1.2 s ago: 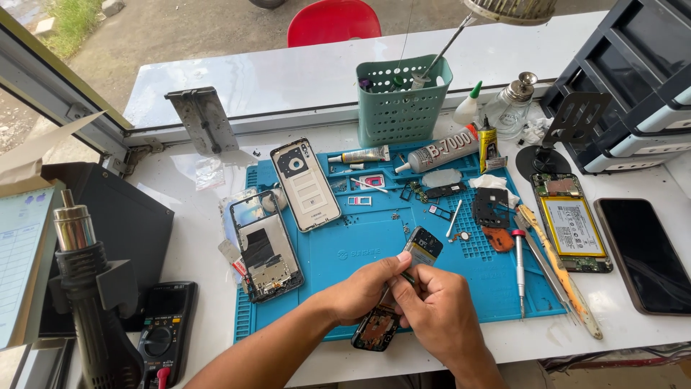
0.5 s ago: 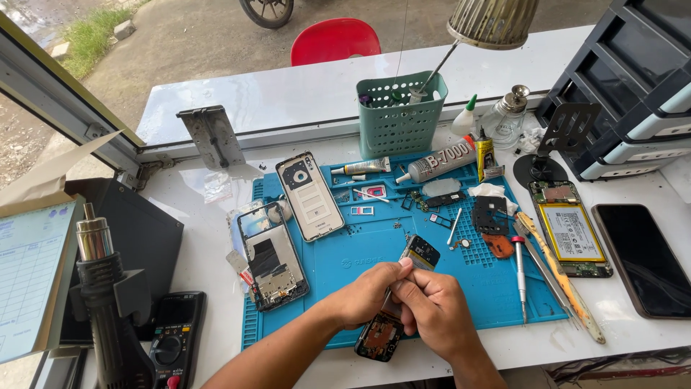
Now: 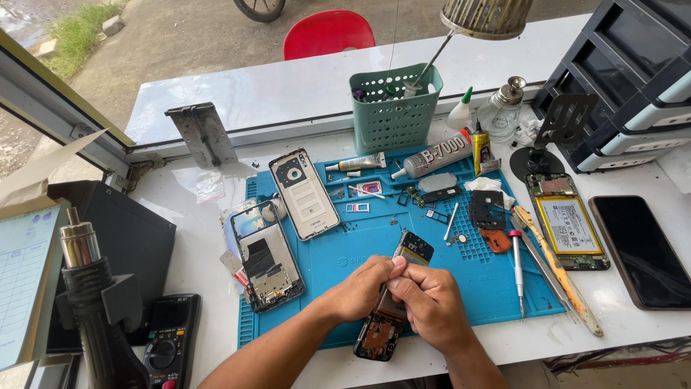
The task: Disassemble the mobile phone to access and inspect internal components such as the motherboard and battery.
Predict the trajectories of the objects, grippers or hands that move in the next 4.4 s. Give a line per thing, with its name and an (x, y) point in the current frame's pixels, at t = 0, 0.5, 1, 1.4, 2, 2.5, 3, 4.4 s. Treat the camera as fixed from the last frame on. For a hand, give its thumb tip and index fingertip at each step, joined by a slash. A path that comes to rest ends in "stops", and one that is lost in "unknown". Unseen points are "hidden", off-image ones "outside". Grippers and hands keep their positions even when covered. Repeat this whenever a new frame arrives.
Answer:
silver phone battery with yellow edges: (397, 286) (399, 288) (398, 286) (401, 289) (403, 296) (405, 290) (403, 290) (412, 284)
left hand: (404, 257)/(410, 305) (406, 263)/(401, 299) (411, 261)/(416, 317) (415, 266)/(410, 295) (412, 263)/(428, 323) (410, 256)/(427, 314) (406, 260)/(420, 309) (405, 252)/(430, 309)
right hand: (394, 276)/(398, 304) (399, 282)/(399, 306) (395, 282)/(402, 309) (398, 283)/(408, 316) (398, 282)/(407, 312) (403, 278)/(408, 308) (405, 283)/(411, 310) (417, 283)/(430, 312)

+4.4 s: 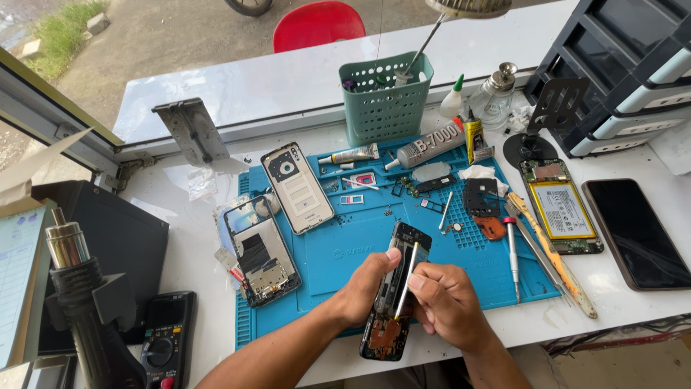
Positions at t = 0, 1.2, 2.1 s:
opened black phone chassis with copper-colored board: (393, 292) (389, 282) (388, 277)
silver phone battery with yellow edges: (407, 281) (436, 269) (437, 269)
left hand: (398, 249)/(425, 306) (387, 238)/(419, 263) (383, 243)/(416, 260)
right hand: (412, 279)/(426, 308) (439, 269)/(445, 256) (455, 247)/(455, 265)

